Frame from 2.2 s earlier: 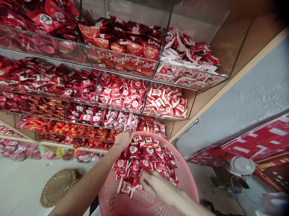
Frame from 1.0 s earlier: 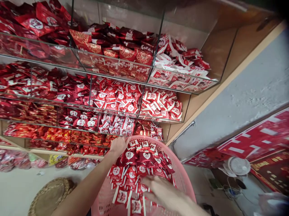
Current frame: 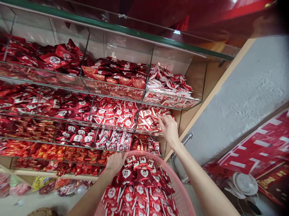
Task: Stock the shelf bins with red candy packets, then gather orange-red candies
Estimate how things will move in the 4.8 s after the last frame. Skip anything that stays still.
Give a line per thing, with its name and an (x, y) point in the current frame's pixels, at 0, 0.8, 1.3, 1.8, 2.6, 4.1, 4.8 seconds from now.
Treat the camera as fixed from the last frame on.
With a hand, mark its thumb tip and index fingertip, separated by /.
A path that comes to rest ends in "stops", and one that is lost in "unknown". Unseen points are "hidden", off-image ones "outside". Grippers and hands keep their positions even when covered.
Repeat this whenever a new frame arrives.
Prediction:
pink plastic basket: (144, 196) (143, 206) (143, 209) (144, 198) (144, 196) (145, 212) (144, 210)
red candy packet with white edges: (159, 122) (153, 148) outside hidden hidden outside hidden
red candy packet with white edges: hidden hidden hidden hidden (167, 125) (128, 202) outside
right hand: (160, 119)/(158, 120) (160, 147)/(157, 146) outside outside (168, 127)/(169, 124) (129, 215)/(124, 189) outside/(117, 205)

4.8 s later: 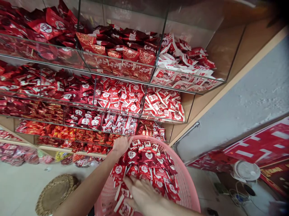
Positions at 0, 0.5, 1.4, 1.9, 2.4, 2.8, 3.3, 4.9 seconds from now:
pink plastic basket: (147, 185) (147, 178) (147, 183) (148, 184) (147, 178) (148, 173) (148, 173) (148, 178)
red candy packet with white edges: hidden (179, 111) (161, 141) (139, 207) hidden hidden hidden hidden
right hand: (127, 201)/(123, 179) (178, 113)/(183, 110) (166, 142)/(163, 131) outside/(136, 208) (151, 168)/(147, 163) (164, 112)/(156, 103) (163, 111)/(156, 104) unknown

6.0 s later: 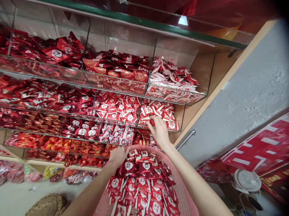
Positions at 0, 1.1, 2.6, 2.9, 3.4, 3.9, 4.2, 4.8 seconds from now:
pink plastic basket: (144, 193) (145, 201) (145, 193) (145, 199) (145, 200) (144, 191) (145, 186) (146, 188)
red candy packet with white edges: (150, 122) (117, 212) (116, 207) stops
red candy packet with white edges: hidden hidden (151, 111) (136, 158) (133, 215) hidden hidden hidden
right hand: (149, 122)/(149, 119) (122, 212)/(119, 209) (154, 117)/(149, 103) (141, 166)/(135, 148) outside/(131, 208) (145, 162)/(141, 153) (160, 114)/(160, 108) (158, 110)/(159, 104)

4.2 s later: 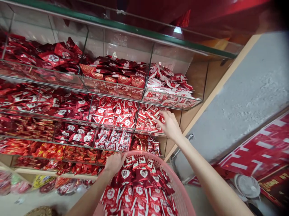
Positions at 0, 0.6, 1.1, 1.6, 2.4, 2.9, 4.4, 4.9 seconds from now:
pink plastic basket: (143, 196) (143, 199) (141, 213) (142, 212) (144, 197) (144, 199) (143, 209) (143, 198)
red candy packet with white edges: hidden (156, 115) (151, 193) outside hidden hidden hidden hidden
right hand: (157, 120)/(158, 114) (156, 115)/(157, 109) (153, 201)/(147, 184) outside (157, 117)/(159, 113) unknown

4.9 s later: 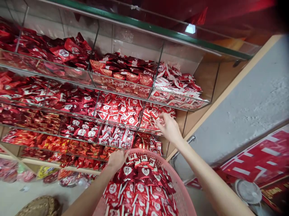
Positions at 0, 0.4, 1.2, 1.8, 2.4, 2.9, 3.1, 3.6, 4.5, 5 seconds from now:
pink plastic basket: (144, 194) (145, 192) (144, 199) (143, 208) (145, 197) (145, 191) (145, 190) (144, 191) (143, 209) (145, 207)
red candy packet with white edges: hidden (154, 113) (156, 113) (136, 171) (121, 197) hidden hidden hidden hidden hidden
red candy packet with white edges: hidden hidden hidden hidden hidden hidden hidden (155, 111) (136, 183) outside
right hand: (157, 122)/(158, 118) (153, 115)/(156, 110) (155, 114)/(158, 108) (137, 180)/(135, 164) (118, 202)/(115, 180) (162, 118)/(157, 111) (161, 115)/(154, 107) (160, 114)/(152, 106) (142, 190)/(133, 173) outside/(123, 207)

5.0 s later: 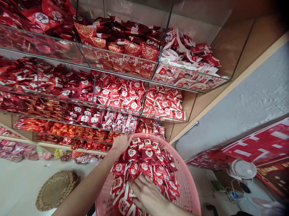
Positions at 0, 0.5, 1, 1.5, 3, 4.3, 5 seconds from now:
pink plastic basket: (148, 183) (147, 177) (148, 174) (147, 178) (146, 181) (147, 182) (146, 186)
red candy packet with white edges: hidden hidden hidden (164, 100) (146, 191) stops
red candy packet with white edges: hidden hidden hidden hidden hidden (165, 111) (168, 212)
right hand: (134, 202)/(128, 183) (154, 132)/(149, 120) (167, 105)/(161, 95) (165, 103)/(164, 93) (160, 136)/(157, 132) (165, 109)/(162, 112) (172, 198)/(175, 205)

